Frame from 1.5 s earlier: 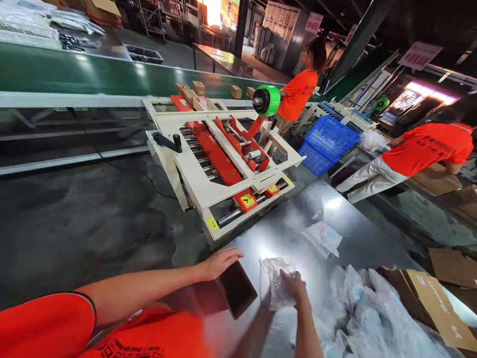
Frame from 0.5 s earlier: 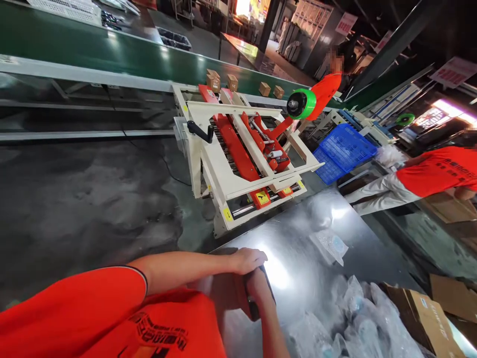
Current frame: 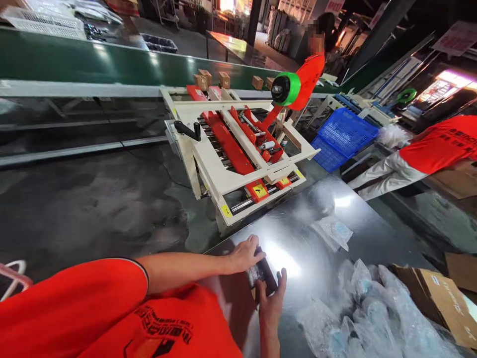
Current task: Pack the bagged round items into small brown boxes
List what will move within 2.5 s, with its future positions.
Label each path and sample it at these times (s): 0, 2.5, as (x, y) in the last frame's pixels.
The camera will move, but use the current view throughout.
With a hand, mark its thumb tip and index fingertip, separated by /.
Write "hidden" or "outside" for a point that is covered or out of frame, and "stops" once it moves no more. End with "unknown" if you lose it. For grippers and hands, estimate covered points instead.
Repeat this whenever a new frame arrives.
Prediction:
right hand: (264, 282)/(281, 272) outside

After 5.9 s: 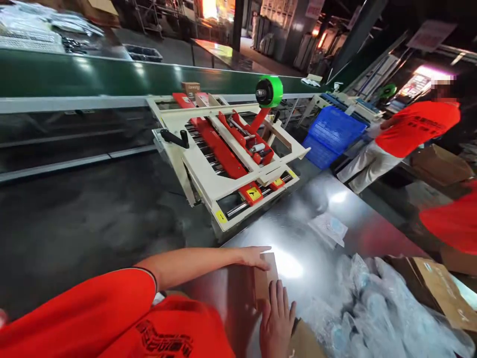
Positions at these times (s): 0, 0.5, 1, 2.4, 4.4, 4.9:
small brown cardboard box: (265, 277) (260, 282) (254, 272) (269, 285) (270, 188) hidden
small brown cardboard box: (306, 342) (306, 342) (306, 342) (306, 342) hidden outside
right hand: (269, 299)/(270, 282) (279, 274)/(275, 274) (303, 306)/(298, 295) unknown

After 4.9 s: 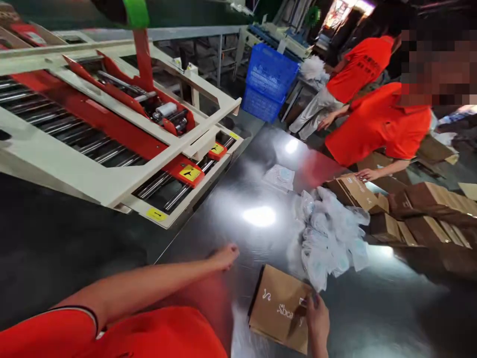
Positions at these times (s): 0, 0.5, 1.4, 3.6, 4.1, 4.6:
small brown cardboard box: (282, 306) (265, 302) (203, 269) (218, 251) (207, 262) (211, 262)
bagged round item: hidden hidden hidden (310, 250) (214, 241) (226, 252)
left hand: (241, 250)/(238, 251) (248, 259)/(240, 263) (196, 245)/(197, 239) (207, 223)/(212, 218) (212, 225)/(221, 223) (214, 234)/(222, 229)
right hand: (311, 287)/(308, 293) (290, 265)/(296, 261) (202, 269)/(206, 258) (301, 250)/(308, 258) (216, 257)/(221, 235) (230, 250)/(232, 234)

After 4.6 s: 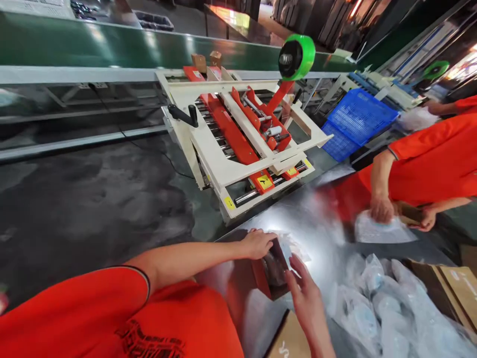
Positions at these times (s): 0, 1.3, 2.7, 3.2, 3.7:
small brown cardboard box: (271, 271) (259, 266) hidden hidden hidden
small brown cardboard box: (289, 340) (289, 340) (289, 340) (298, 354) (266, 278)
left hand: (269, 244)/(275, 244) (264, 271)/(262, 239) (245, 234)/(248, 232) unknown
right hand: (285, 270)/(287, 255) (257, 284)/(263, 267) unknown

